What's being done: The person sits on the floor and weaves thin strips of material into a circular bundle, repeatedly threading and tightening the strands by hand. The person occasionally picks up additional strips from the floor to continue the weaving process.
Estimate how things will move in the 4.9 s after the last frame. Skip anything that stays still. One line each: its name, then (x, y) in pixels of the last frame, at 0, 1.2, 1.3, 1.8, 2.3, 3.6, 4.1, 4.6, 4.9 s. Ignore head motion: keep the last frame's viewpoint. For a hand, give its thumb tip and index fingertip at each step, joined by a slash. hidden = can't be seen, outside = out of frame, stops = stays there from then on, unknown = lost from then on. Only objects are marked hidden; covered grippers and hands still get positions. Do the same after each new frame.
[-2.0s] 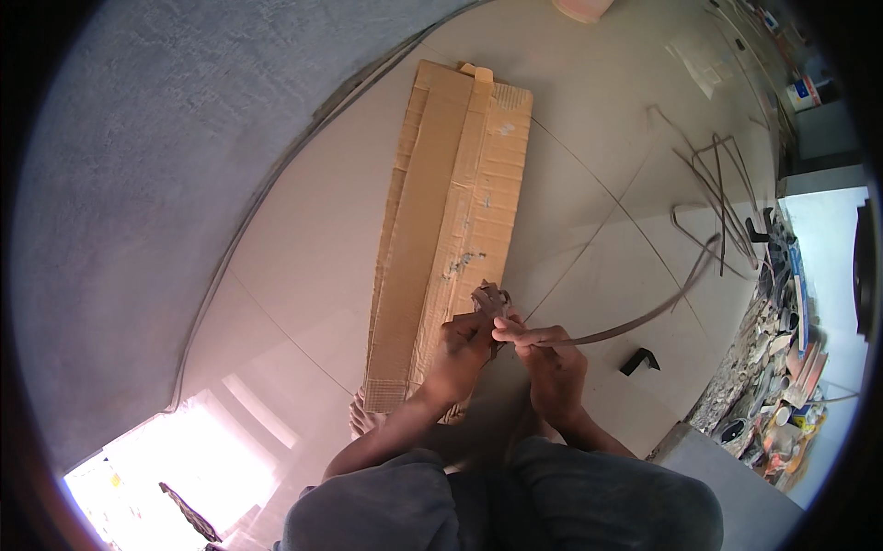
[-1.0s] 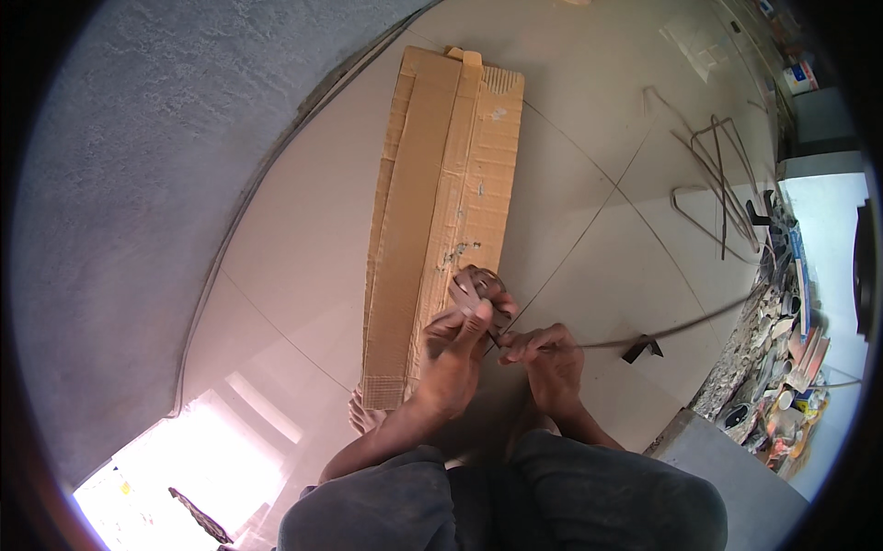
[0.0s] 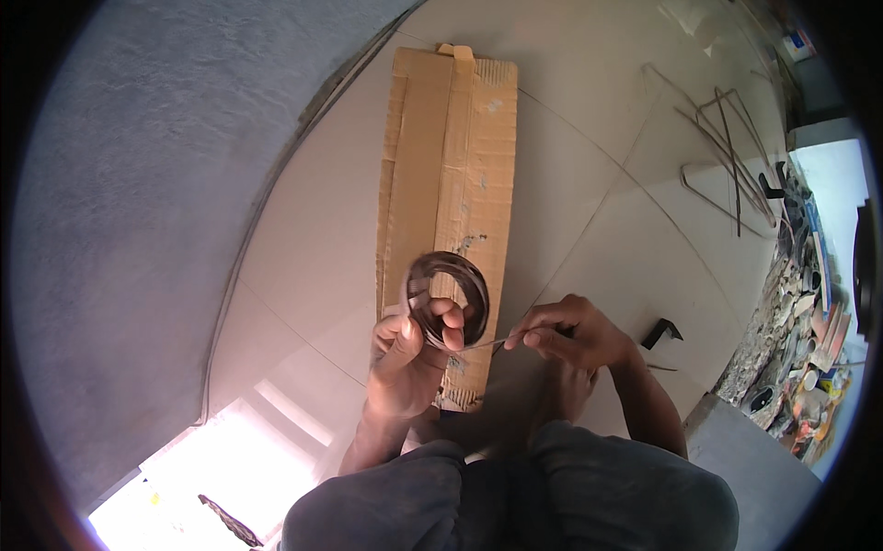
coiled bundle of brown strips: (447, 299) (517, 356) (514, 350) (495, 321) (510, 328) (459, 302) (467, 319) (508, 340) (515, 347)
left hand: (399, 328)/(440, 303) (529, 372)/(521, 387) (531, 366)/(519, 381) (512, 331)/(511, 349) (508, 331)/(525, 332) (441, 320)/(465, 300) (426, 338)/(460, 334) (491, 344)/(509, 356) (502, 351)/(514, 360)
right hand: (527, 342)/(513, 340) (571, 310)/(577, 301) (570, 303)/(582, 300) (540, 366)/(528, 348) (561, 370)/(549, 347) (523, 349)/(510, 335) (532, 316)/(530, 308) (551, 293)/(558, 307) (557, 299)/(577, 320)

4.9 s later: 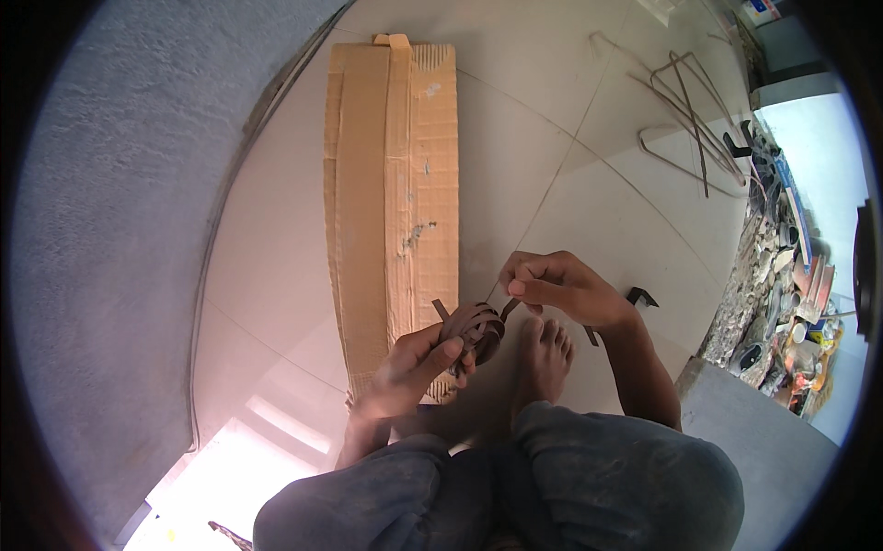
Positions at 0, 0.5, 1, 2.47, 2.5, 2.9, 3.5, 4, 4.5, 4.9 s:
coiled bundle of brown strips: (472, 335) (459, 337) (443, 317) (455, 317) (458, 319) (490, 326) (518, 353) (504, 348) (485, 343) (474, 323)
left hand: (458, 341)/(475, 347) (427, 324)/(459, 333) (394, 309)/(424, 331) (432, 333)/(463, 328) (434, 334)/(466, 330) (484, 346)/(495, 359) (504, 371)/(500, 387) (468, 366)/(481, 382) (458, 344)/(488, 339) (447, 319)/(476, 323)
right hand: (510, 281)/(535, 300) (573, 235)/(539, 289) (561, 238)/(548, 233) (483, 323)/(493, 266) (485, 323)/(491, 266) (496, 296)/(480, 312) (527, 259)/(519, 269) (575, 180)/(564, 180) (527, 311)/(524, 293) (509, 341)/(520, 335)

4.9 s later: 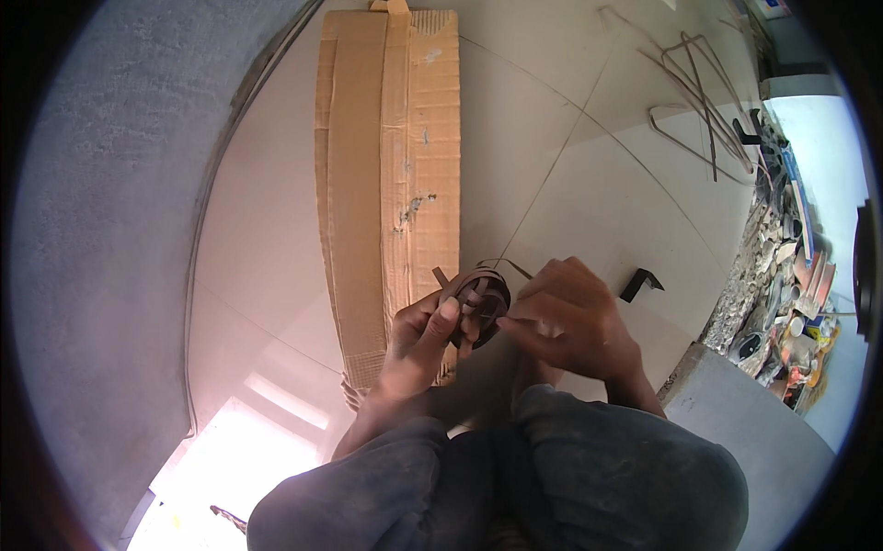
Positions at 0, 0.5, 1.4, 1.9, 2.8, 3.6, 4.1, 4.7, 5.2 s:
coiled bundle of brown strips: (476, 303) (472, 302) (480, 302) (491, 309) (493, 306) (503, 316) (506, 318) (462, 293) (441, 245)
long thin brown strip: (684, 146) (684, 146) (684, 146) (684, 146) (684, 146) (684, 146) (684, 146) (704, 152) (665, 209)
left hand: (448, 299)/(478, 303) (447, 294)/(474, 287) (476, 318)/(488, 318) (482, 337)/(490, 335) (513, 353)/(513, 331) (513, 364)/(526, 337) (493, 351)/(499, 331) (431, 314)/(458, 311) (411, 256)/(453, 243)
right hand: (513, 323)/(525, 318) (517, 301)/(532, 294) (531, 297)/(516, 277) (550, 298)/(536, 288) (515, 318)/(512, 297) (534, 275)/(535, 274) (527, 241)/(515, 234) (648, 131)/(658, 121) (580, 232)/(576, 218)

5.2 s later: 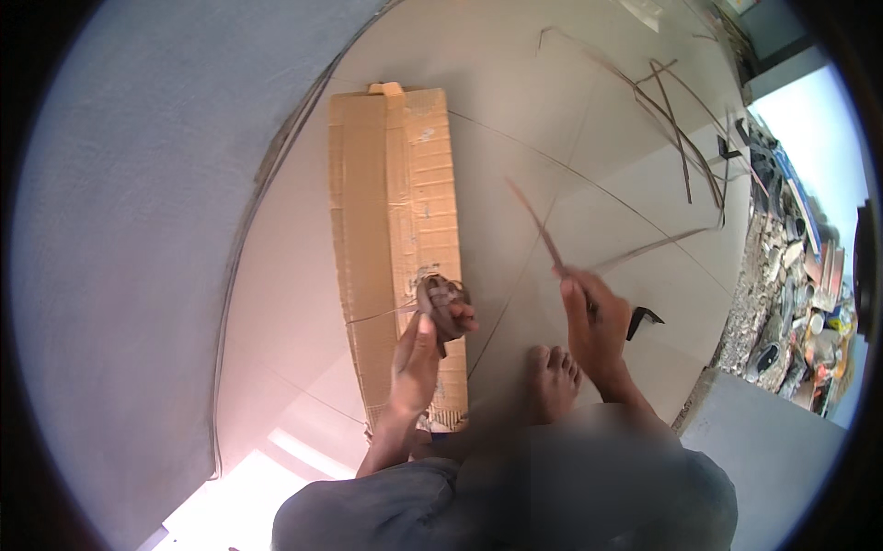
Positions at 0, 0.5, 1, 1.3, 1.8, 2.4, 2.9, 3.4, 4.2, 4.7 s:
coiled bundle of brown strips: (444, 307) (411, 309) (401, 312) (415, 314) (411, 317) (401, 320) (434, 343) (493, 370) (491, 361) (472, 336)
long thin brown strip: (635, 253) (575, 340) (569, 337) (570, 326) (569, 322) (589, 339) (603, 304) (660, 312) (644, 336) (618, 372)
left hand: (419, 318)/(456, 304) (385, 325)/(421, 297) (387, 327)/(414, 298) (417, 333)/(436, 302) (391, 329)/(427, 311) (372, 333)/(409, 322) (390, 340)/(435, 349) (481, 368)/(495, 395) (488, 355)/(503, 378) (458, 332)/(488, 324)
right hand: (566, 284)/(563, 271) (473, 387)/(466, 369) (478, 372)/(473, 359) (473, 375)/(472, 356) (479, 382)/(469, 365) (482, 391)/(480, 391) (505, 339)/(502, 330) (530, 301)/(546, 295) (488, 337)/(494, 331) (481, 384)/(462, 363)

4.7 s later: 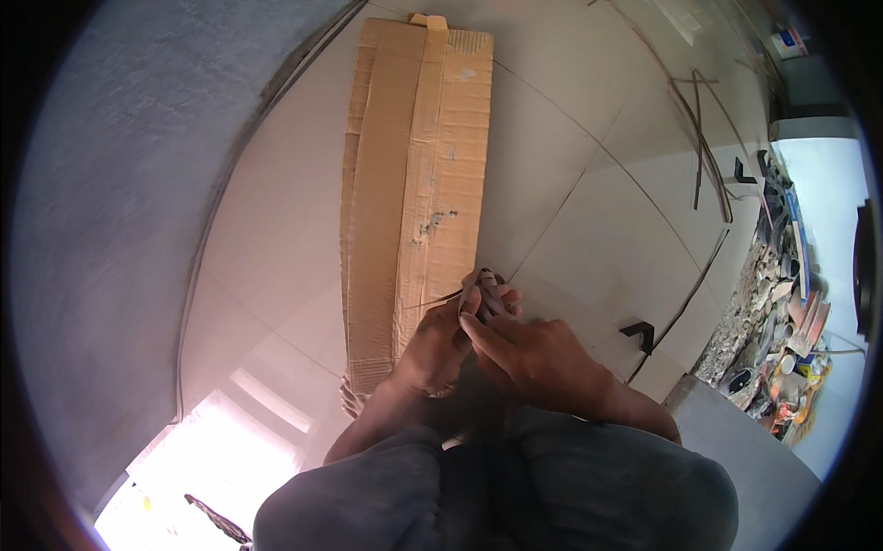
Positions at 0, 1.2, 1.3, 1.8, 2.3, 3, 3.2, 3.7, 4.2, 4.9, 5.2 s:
coiled bundle of brown strips: (484, 298) (410, 266) (415, 274) (478, 311) (511, 344) (516, 333) (505, 326) (489, 305) (476, 284) (460, 281) (436, 268)
long thin brown strip: (644, 361) (649, 341) (650, 340) (690, 349) (676, 334) (681, 336) (677, 341) (665, 339) (659, 339) (659, 335) (645, 331)
left hand: (469, 290)/(498, 287) (387, 286)/(421, 259) (386, 289)/(425, 263) (440, 307)/(488, 318) (512, 354)/(511, 372) (516, 350)/(526, 357) (505, 337)/(513, 353) (489, 308)/(503, 322) (466, 282)/(497, 280) (454, 281)/(482, 276) (420, 278)/(454, 260)
right hand: (488, 351)/(472, 325) (469, 344)/(466, 336) (471, 341)/(473, 344) (497, 293)/(523, 312) (504, 268)/(548, 285) (550, 255)/(568, 263) (547, 279)/(559, 281) (502, 324)/(496, 297) (490, 319)/(487, 301) (488, 336)/(488, 322) (487, 313)/(496, 294)

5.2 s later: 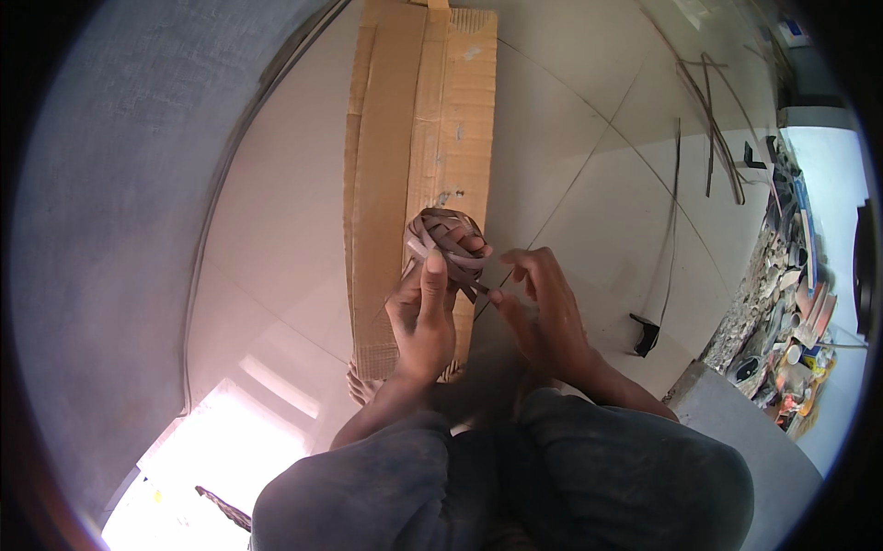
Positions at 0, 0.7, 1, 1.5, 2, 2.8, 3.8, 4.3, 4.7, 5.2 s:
coiled bundle of brown strips: (446, 248) (473, 316) (483, 350) (491, 296) (492, 280) (294, 213) (363, 241) (464, 341) (501, 339) (503, 315)
long thin brown strip: (661, 317) (668, 301) (660, 230) (698, 299) (663, 330) (505, 242) (559, 276) (615, 245) (628, 298) (656, 288)
left hand: (428, 259)/(464, 240) (414, 301)/(460, 303) (467, 349)/(480, 371) (495, 299)/(501, 321) (480, 269)/(504, 265) (271, 223)/(290, 190) (325, 279)/(358, 232) (445, 333)/(471, 346) (508, 351)/(507, 361) (514, 315)/(515, 333)
right hand: (498, 295)/(507, 275) (534, 314)/(538, 304) (557, 269)/(568, 270) (524, 312)/(539, 308) (523, 335)/(511, 303) (554, 266)/(540, 230) (476, 317)/(468, 311) (508, 269)/(501, 257) (530, 269)/(542, 270) (541, 315)/(544, 311)

